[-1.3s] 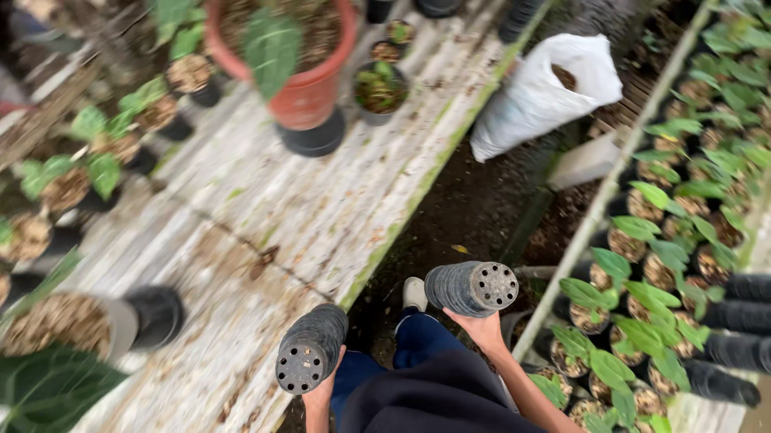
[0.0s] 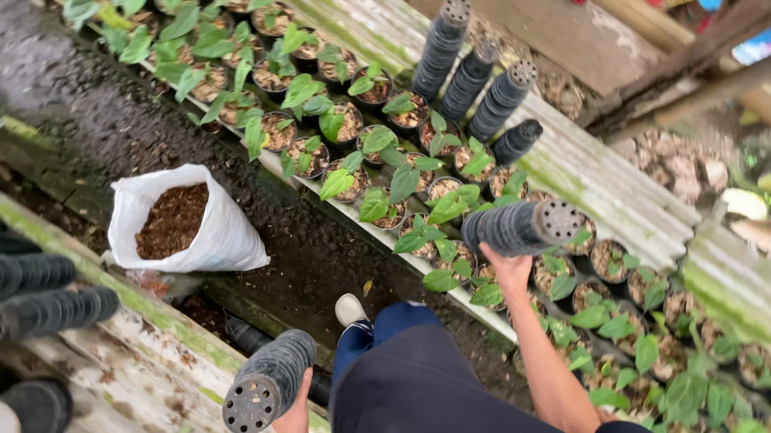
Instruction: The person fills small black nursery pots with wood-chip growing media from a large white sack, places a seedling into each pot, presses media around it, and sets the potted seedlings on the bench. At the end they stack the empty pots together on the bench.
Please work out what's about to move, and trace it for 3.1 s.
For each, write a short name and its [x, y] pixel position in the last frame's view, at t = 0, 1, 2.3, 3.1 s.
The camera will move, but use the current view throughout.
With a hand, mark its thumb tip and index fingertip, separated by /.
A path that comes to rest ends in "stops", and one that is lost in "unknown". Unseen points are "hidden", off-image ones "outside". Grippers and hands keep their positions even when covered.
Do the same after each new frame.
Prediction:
stack of black nursery pots: [522, 227] [578, 94] [553, 108] [544, 63]
stack of black nursery pots: hidden hidden [287, 252] [378, 177]
right hand: [482, 246]/[508, 228] [535, 113]/[568, 111] [511, 134]/[533, 135] [359, 193]/[399, 144]

